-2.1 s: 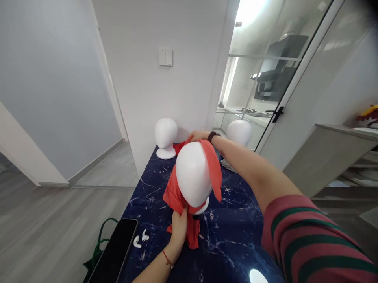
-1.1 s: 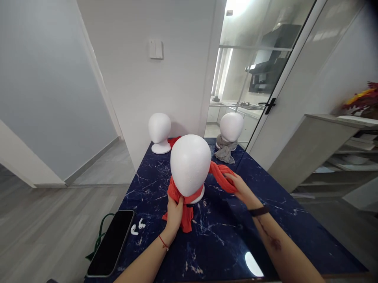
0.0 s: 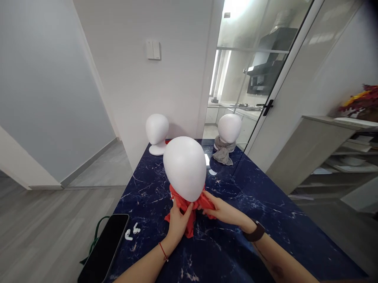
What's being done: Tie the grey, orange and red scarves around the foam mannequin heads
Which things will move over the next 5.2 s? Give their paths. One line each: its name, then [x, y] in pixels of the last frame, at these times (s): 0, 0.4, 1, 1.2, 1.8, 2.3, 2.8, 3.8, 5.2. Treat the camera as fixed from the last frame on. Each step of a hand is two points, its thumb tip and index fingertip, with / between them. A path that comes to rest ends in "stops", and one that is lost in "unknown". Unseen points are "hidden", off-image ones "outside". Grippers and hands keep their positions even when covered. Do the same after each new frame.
orange scarf: [192, 206] [188, 203] [189, 205] [190, 205] [180, 202] [188, 201] [191, 200] [194, 213] [190, 208]
left hand: [192, 202]/[185, 195] [188, 200]/[183, 192] [189, 201]/[184, 194] [188, 200]/[184, 193] [162, 179]/[159, 179] [189, 205]/[187, 210] [189, 204]/[184, 217] [188, 222]/[189, 233] [193, 208]/[194, 211]

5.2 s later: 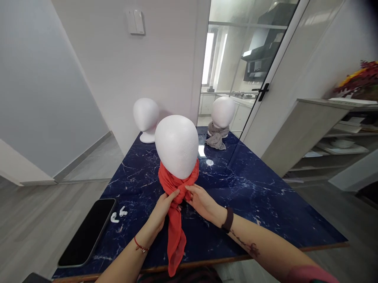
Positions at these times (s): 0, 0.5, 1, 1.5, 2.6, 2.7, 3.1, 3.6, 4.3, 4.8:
left hand: [180, 189]/[182, 192] [175, 194]/[177, 189] [179, 196]/[178, 189] [176, 193]/[170, 194] [174, 193]/[172, 186] [175, 193]/[172, 185] [176, 192]/[163, 180] [177, 209]/[165, 191] [181, 244]/[187, 227] [157, 170]/[161, 166]
right hand: [186, 188]/[186, 186] [189, 185]/[186, 185] [184, 188]/[183, 189] [198, 178]/[198, 184] [193, 180]/[196, 168] [193, 182]/[193, 170] [196, 178]/[195, 169] [198, 172]/[198, 166] [186, 214]/[180, 211] [199, 171]/[195, 172]

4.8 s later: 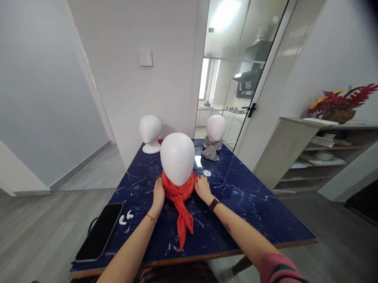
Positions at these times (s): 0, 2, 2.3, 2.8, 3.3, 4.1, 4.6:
orange scarf: [178, 196] [230, 166] stops
white foam mannequin head: [178, 159] [233, 141] stops
left hand: [160, 179]/[163, 175] [191, 189]/[193, 185] [190, 188]/[192, 185] [182, 189]/[181, 180] [182, 190]/[184, 184] [148, 157]/[144, 152] [155, 146]/[147, 144]
right hand: [196, 179]/[193, 180] [250, 156]/[251, 157] [212, 179]/[210, 178] [183, 191]/[177, 186] [184, 191]/[178, 188] [174, 171]/[172, 168] [170, 156]/[171, 147]

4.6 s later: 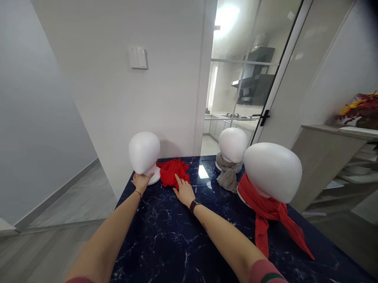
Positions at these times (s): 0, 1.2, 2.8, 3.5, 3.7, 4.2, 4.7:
white foam mannequin head: [144, 154] [185, 244] [185, 227] stops
red scarf: [174, 171] [221, 214] outside outside outside outside hidden
left hand: [153, 173]/[142, 170] [196, 260]/[167, 243] outside outside outside unknown
right hand: [175, 188]/[176, 175] [225, 236]/[227, 232] outside outside outside/[219, 271] unknown

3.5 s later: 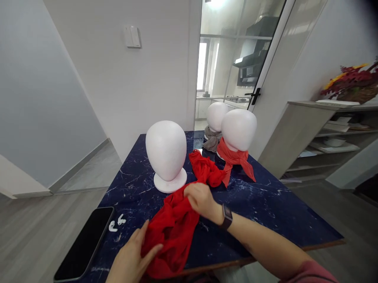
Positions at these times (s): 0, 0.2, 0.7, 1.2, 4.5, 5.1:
red scarf: [180, 216] [180, 215] [204, 182] [216, 195] [196, 119] [205, 178]
left hand: [156, 240]/[153, 223] [144, 234]/[142, 236] [126, 237]/[131, 216] unknown
right hand: [190, 194]/[184, 195] [201, 198]/[189, 181] unknown

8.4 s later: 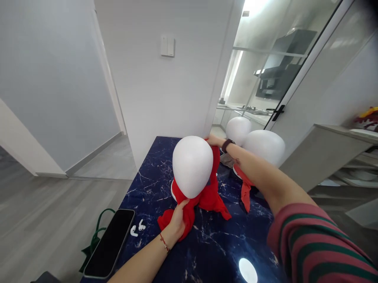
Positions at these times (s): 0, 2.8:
red scarf: [204, 198] [215, 211]
right hand: [200, 145]/[204, 147] [339, 224]/[345, 207]

